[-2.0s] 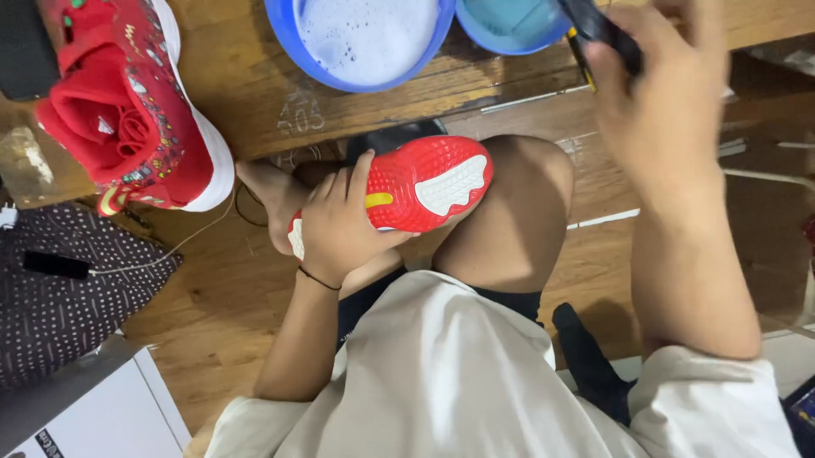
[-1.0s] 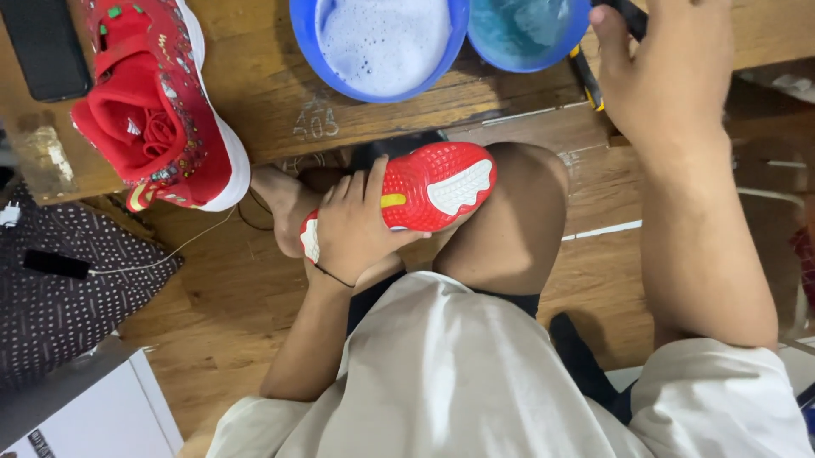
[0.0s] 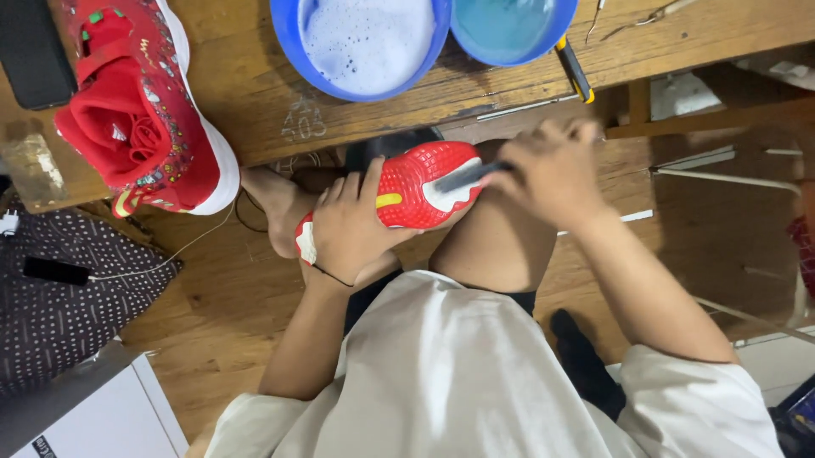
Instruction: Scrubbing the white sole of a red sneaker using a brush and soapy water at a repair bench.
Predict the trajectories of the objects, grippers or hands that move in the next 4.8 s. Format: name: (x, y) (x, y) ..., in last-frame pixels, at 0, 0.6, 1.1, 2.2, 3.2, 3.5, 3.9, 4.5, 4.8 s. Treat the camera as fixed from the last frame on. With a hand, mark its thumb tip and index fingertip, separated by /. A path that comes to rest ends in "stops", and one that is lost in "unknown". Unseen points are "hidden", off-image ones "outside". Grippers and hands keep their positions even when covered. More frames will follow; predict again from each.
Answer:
red sneaker with red, white and yellow sole: (395, 197) (398, 194) (395, 197) (392, 194) (392, 193) (392, 192) (394, 197) (397, 242) (383, 269)
black scrub brush: (504, 165) (516, 163) (511, 154) (503, 161) (533, 153) (536, 157) (514, 184) (591, 206) (576, 211)
left hand: (417, 226)/(381, 161) (423, 222)/(384, 158) (420, 219)/(382, 159) (422, 218)/(378, 157) (417, 214)/(375, 157) (416, 212)/(375, 159) (417, 214)/(377, 166) (416, 259)/(352, 215) (426, 286)/(333, 243)
right hand: (482, 179)/(505, 164) (491, 174)/(514, 161) (486, 167)/(510, 153) (476, 177)/(498, 161) (509, 161)/(529, 152) (510, 166)/(532, 159) (486, 197)/(506, 184) (533, 226)/(591, 194) (533, 221)/(580, 206)

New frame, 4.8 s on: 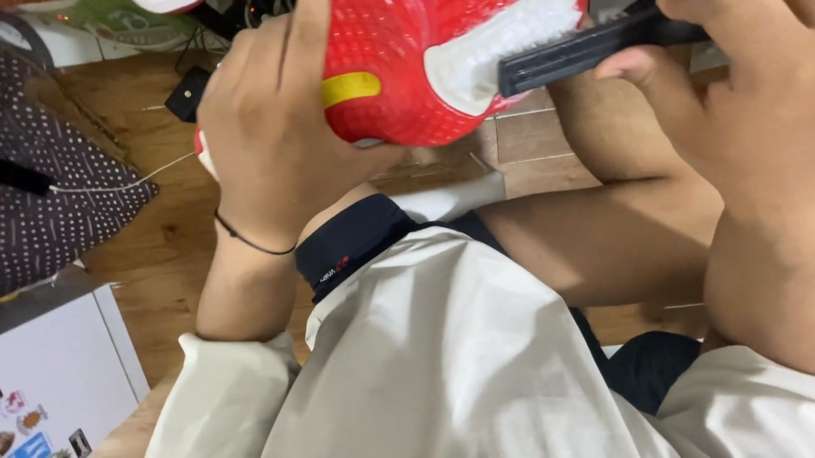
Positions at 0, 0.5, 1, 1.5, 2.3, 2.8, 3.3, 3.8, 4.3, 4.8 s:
red sneaker with red, white and yellow sole: (388, 70) (401, 96) (383, 106) (374, 76) (382, 50) (393, 61) (399, 70) stops
black scrub brush: (662, 23) (679, 56) (684, 57) (537, 69) (521, 57) (539, 51) (556, 29) (561, 11) (520, 34) (524, 45)
left hand: (442, 123)/outside (444, 133)/outside (422, 152)/(300, 9) (420, 120)/(348, 13) (408, 92)/outside (419, 100)/(377, 5) (423, 105)/(382, 12) stops
right hand: (596, 47)/(668, 19) (585, 75)/(684, 43) (589, 100)/(675, 42) (496, 87)/(542, 77) (488, 72)/(517, 61) (511, 62)/(537, 59) (530, 41)/(556, 31) (524, 28)/(553, 12) (486, 58)/(514, 45) (490, 59)/(521, 55)

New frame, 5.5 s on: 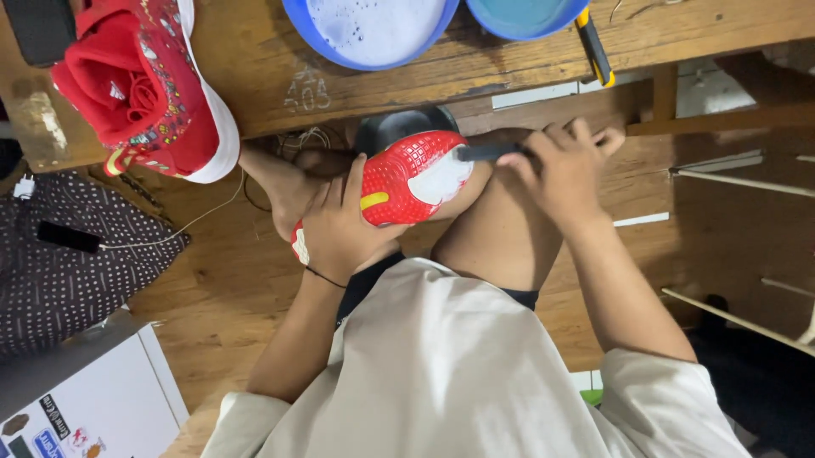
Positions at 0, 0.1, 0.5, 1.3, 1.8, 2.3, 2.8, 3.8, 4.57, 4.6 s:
red sneaker with red, white and yellow sole: (383, 192) (382, 190) (378, 184) (384, 176) (387, 177) (388, 177) (390, 178) (328, 216) (305, 223) (306, 225)
black scrub brush: (527, 149) (495, 180) (521, 151) (484, 180) (510, 154) (509, 149) (502, 145) (458, 171) (446, 176) (455, 165)
left hand: (407, 216)/(368, 157) (404, 216)/(365, 157) (400, 205)/(356, 151) (407, 198)/(358, 141) (412, 198)/(361, 142) (416, 198)/(365, 142) (413, 198)/(366, 145) (356, 235)/(308, 178) (328, 250)/(286, 185) (328, 251)/(287, 185)
right hand: (505, 156)/(527, 150) (468, 195)/(483, 182) (496, 161)/(516, 150) (455, 185)/(477, 176) (488, 156)/(505, 149) (487, 153)/(500, 146) (475, 143)/(500, 139) (436, 183)/(459, 175) (425, 189)/(444, 177) (433, 178)/(455, 168)

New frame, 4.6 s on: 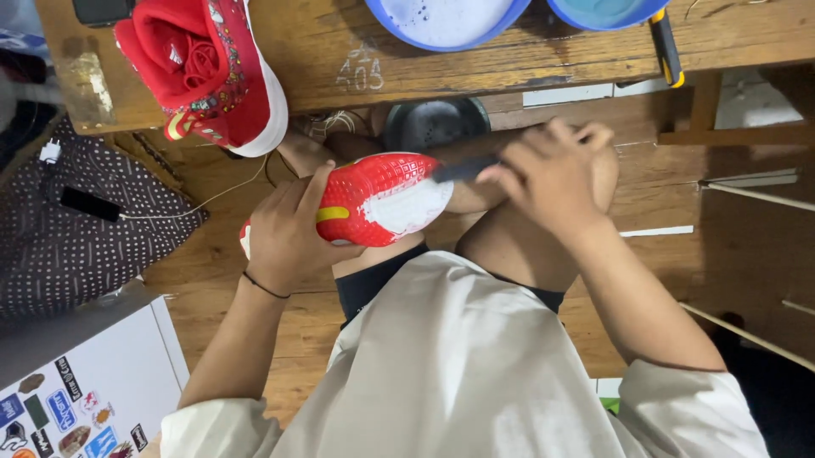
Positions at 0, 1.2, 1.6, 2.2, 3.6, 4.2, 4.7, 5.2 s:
red sneaker with red, white and yellow sole: (346, 207) (368, 207) (373, 210) (381, 205) (386, 196) (392, 194) (420, 193) (421, 182)
black scrub brush: (507, 158) (501, 173) (516, 154) (526, 151) outside outside outside outside
left hand: (365, 236)/(333, 165) (392, 232)/(363, 164) (395, 233)/(374, 164) (404, 229)/(385, 158) (410, 224)/(387, 150) (412, 223)/(396, 148) (427, 223)/(422, 149) (434, 215)/(416, 138)
right hand: (483, 169)/(506, 160) (474, 187)/(500, 179) (480, 174)/(507, 164) (489, 166)/(519, 150) outside outside outside outside

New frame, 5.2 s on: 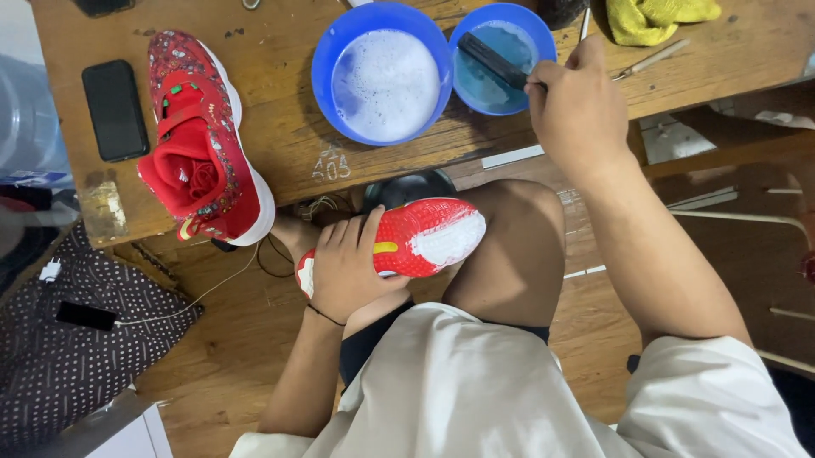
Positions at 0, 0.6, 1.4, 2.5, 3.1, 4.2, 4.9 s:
black scrub brush: (525, 80) (583, 92) (495, 205) (482, 205) (459, 224) (506, 198) (506, 193)
left hand: (408, 272)/(380, 210) (419, 285)/(378, 210) (409, 269)/(379, 211) (403, 276)/(382, 219) (407, 276)/(389, 219) (414, 264)/(381, 211) (402, 267)/(361, 210)
right hand: (534, 85)/(538, 80) (578, 97)/(578, 88) (477, 211)/(496, 206) (459, 222)/(477, 213) (440, 232)/(456, 226) (486, 203)/(510, 202) (484, 202)/(506, 196)

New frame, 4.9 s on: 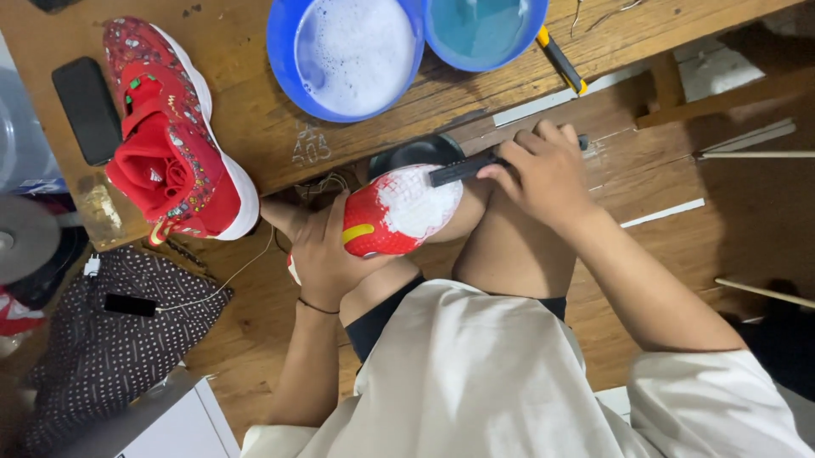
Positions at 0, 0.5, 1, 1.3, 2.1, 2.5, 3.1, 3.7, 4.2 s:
red sneaker with red, white and yellow sole: (374, 221) (373, 210) (372, 211) (360, 244) (345, 271) (342, 269) (343, 264) (347, 262) (357, 263)
black scrub brush: (504, 159) (504, 162) (496, 179) (490, 195) (451, 247) (453, 227) (449, 217) (462, 219) (467, 220)
left hand: (399, 247)/(347, 192) (407, 231)/(345, 179) (400, 232)/(343, 182) (384, 280)/(332, 217) (364, 305)/(307, 238) (363, 306)/(304, 240) (362, 301)/(306, 232) (365, 293)/(308, 229) (375, 292)/(323, 230)
right hand: (479, 172)/(505, 162) (480, 173)/(504, 161) (471, 191)/(496, 181) (468, 214)/(487, 196) (440, 269)/(462, 247) (439, 246)/(472, 231) (437, 239)/(471, 224) (451, 242)/(472, 220) (451, 243)/(476, 220)

